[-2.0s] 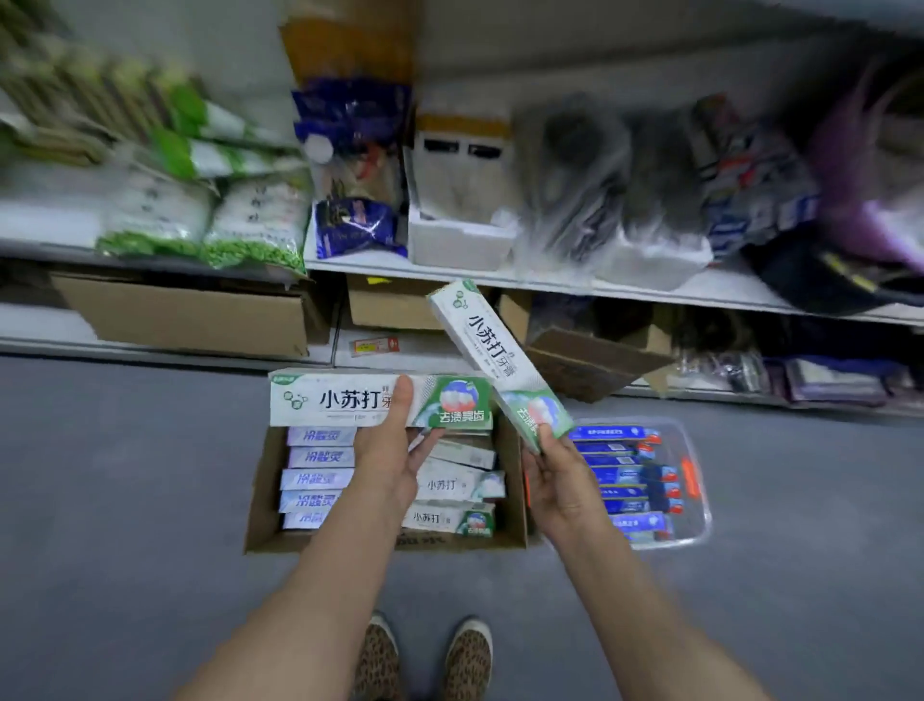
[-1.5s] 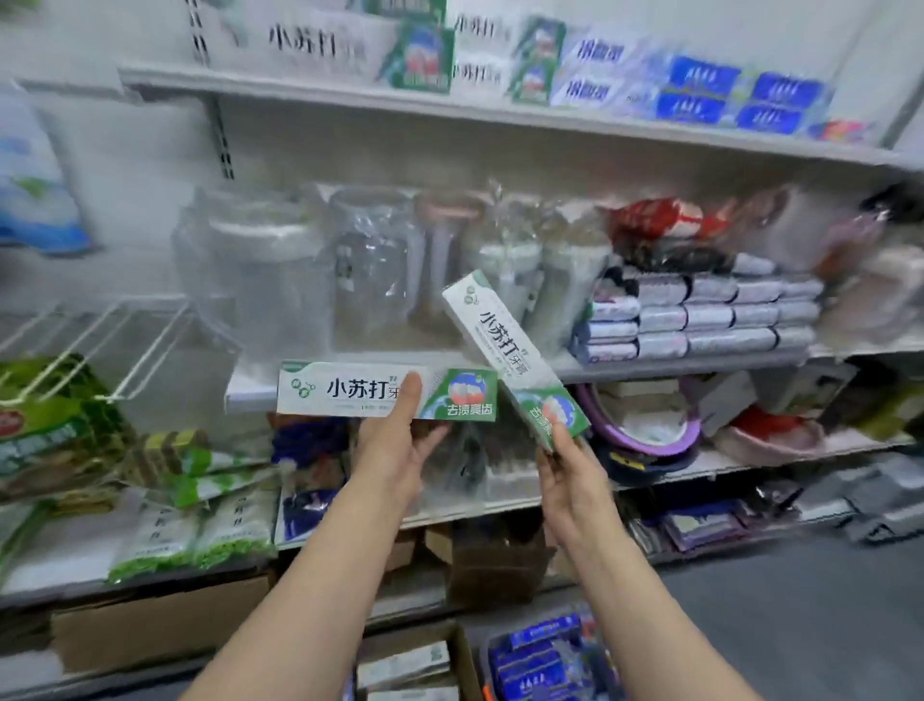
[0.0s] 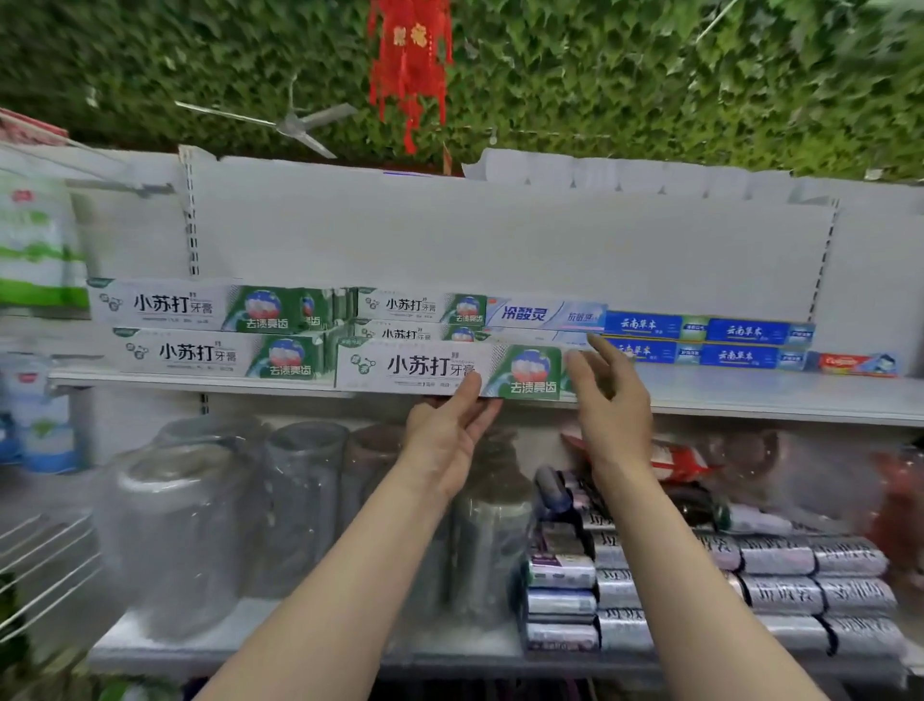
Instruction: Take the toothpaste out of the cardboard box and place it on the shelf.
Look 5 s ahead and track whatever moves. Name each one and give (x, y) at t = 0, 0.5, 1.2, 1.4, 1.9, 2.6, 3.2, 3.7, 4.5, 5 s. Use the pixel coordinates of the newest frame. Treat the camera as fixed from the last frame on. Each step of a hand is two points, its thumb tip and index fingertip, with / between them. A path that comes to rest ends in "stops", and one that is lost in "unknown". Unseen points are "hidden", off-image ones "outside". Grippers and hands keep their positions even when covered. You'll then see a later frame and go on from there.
white and green toothpaste box: (449, 369) (420, 348) (406, 354) (409, 354) (413, 353) (413, 353) hidden hidden hidden hidden
white and green toothpaste box: (545, 362) (557, 369) (557, 369) (557, 369) (558, 367) (575, 359) (450, 347) (420, 361) (415, 354) (417, 354)
left hand: (478, 380)/(473, 372) (416, 353)/(405, 368) (401, 353)/(393, 352) (409, 340)/(396, 347) (515, 345)/(521, 361) (513, 362)/(518, 365) (407, 364)/(375, 343) (386, 375)/(373, 364) (408, 352)/(375, 349) (402, 346)/(374, 350)
right hand: (570, 355)/(590, 332) (482, 351)/(507, 322) (474, 355)/(494, 332) (477, 350)/(493, 331) (592, 360)/(628, 341) (631, 370)/(660, 360) (527, 361)/(563, 326) (505, 355)/(528, 330) (470, 351)/(485, 334) (471, 354)/(488, 343)

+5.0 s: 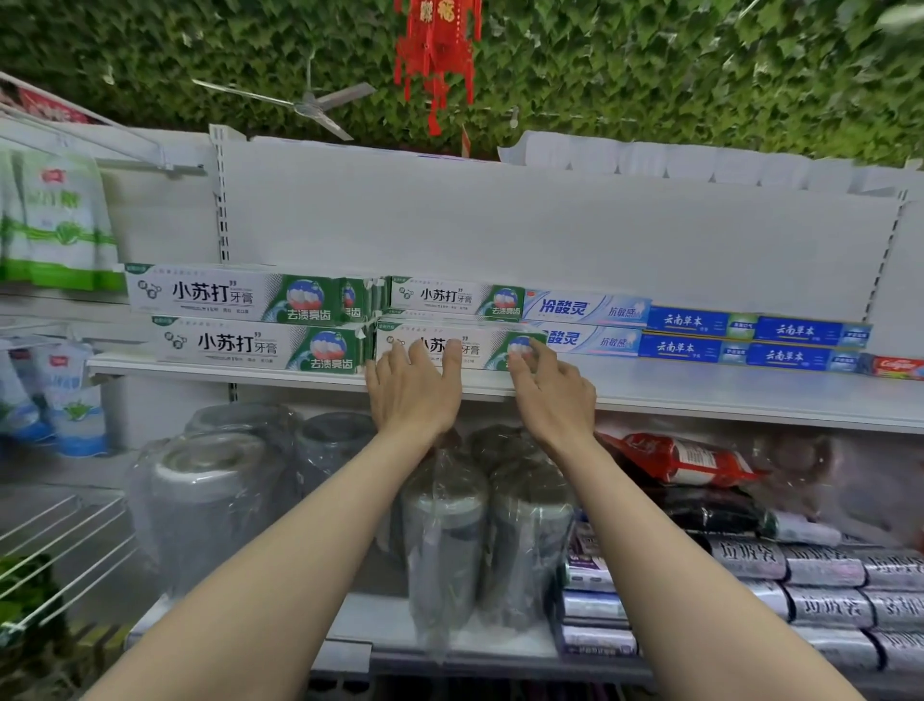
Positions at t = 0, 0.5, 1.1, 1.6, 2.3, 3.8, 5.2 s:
left hand: (449, 341)/(415, 344) (395, 431)/(395, 431) (223, 596)/(224, 623) outside outside outside outside
right hand: (520, 351)/(535, 339) (473, 440)/(481, 414) (289, 603)/(312, 589) outside outside outside outside

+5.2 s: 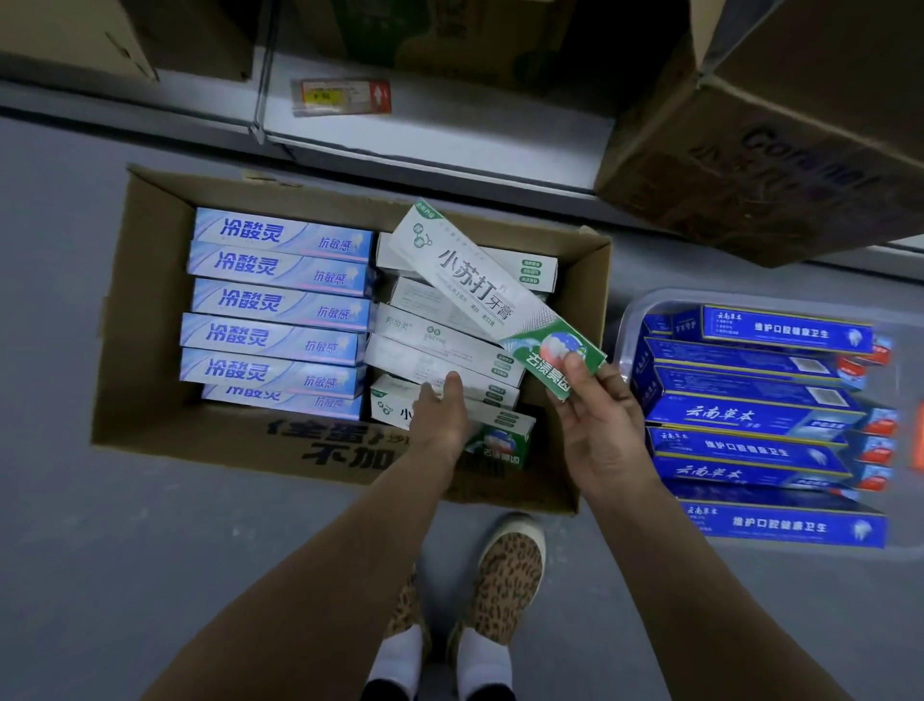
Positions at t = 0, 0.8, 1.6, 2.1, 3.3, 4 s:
white and green toothpaste box: (495, 296) (492, 279) (582, 78) hidden hidden hidden
white and green toothpaste box: (452, 422) (451, 421) (501, 404) hidden hidden hidden
left hand: (450, 372)/(423, 381) (511, 440)/(484, 386) (581, 396)/(545, 334) unknown
right hand: (568, 359)/(570, 351) (562, 349)/(560, 337) (747, 231)/(728, 220) unknown

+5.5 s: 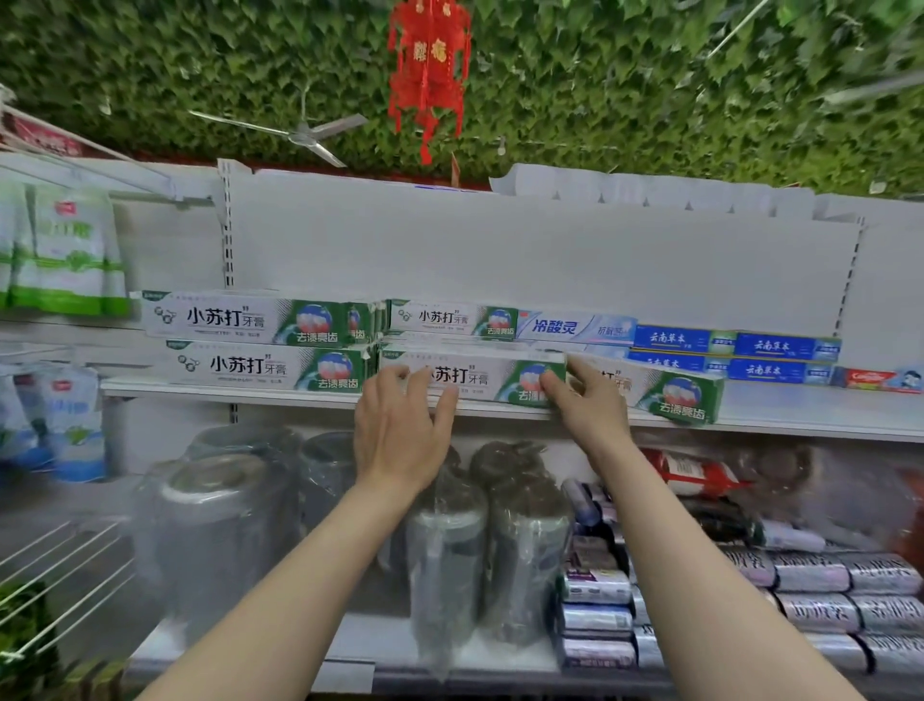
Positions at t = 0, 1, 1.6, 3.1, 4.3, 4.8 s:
white and green toothpaste box: (644, 390) (644, 390) (632, 386) (472, 380) (464, 377) (460, 371)
left hand: (447, 387)/(424, 374) (493, 374)/(479, 371) (560, 398)/(549, 397) (459, 404)/(435, 379) (450, 393)/(425, 371) (442, 379)/(425, 368)
right hand: (541, 373)/(565, 353) (575, 369)/(584, 350) (686, 392)/(709, 375) (534, 398)/(544, 364) (513, 411)/(523, 376) (503, 397)/(516, 371)

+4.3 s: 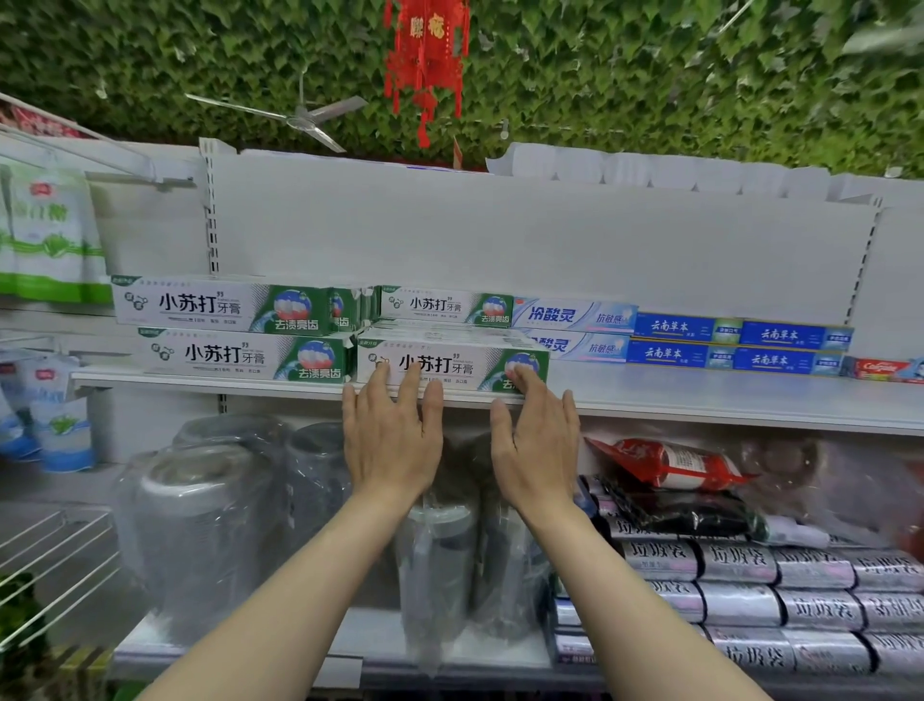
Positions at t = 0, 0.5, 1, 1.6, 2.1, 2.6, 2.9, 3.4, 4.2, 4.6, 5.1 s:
left hand: (433, 384)/(411, 361) (428, 369)/(412, 357) (435, 367)/(414, 354) (355, 440)/(345, 445) (258, 562)/(254, 565) outside outside outside outside outside outside
right hand: (501, 403)/(514, 366) (492, 388)/(507, 360) (490, 383)/(508, 356) (444, 450)/(453, 423) (321, 544)/(332, 539) outside outside outside outside outside outside

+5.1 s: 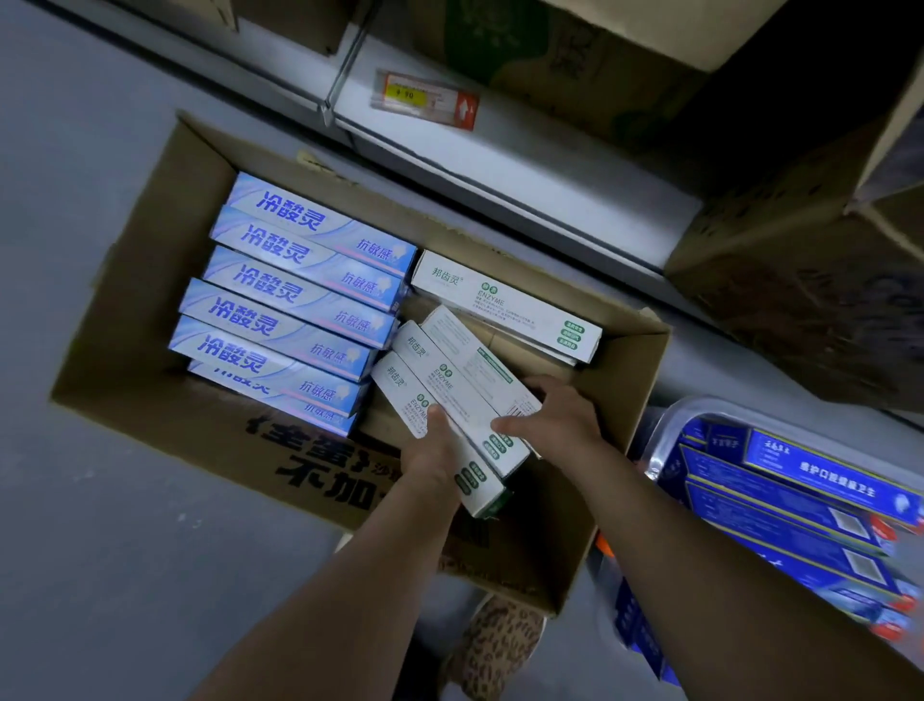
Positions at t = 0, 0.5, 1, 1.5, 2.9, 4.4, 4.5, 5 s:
white and green toothpaste box: (439, 434) (477, 471) hidden hidden hidden hidden hidden hidden
white and green toothpaste box: (471, 387) (568, 394) hidden hidden hidden hidden hidden hidden
left hand: (436, 404)/(438, 433) (492, 392)/(509, 410) unknown
right hand: (492, 426)/(518, 386) (560, 457)/(570, 441) unknown

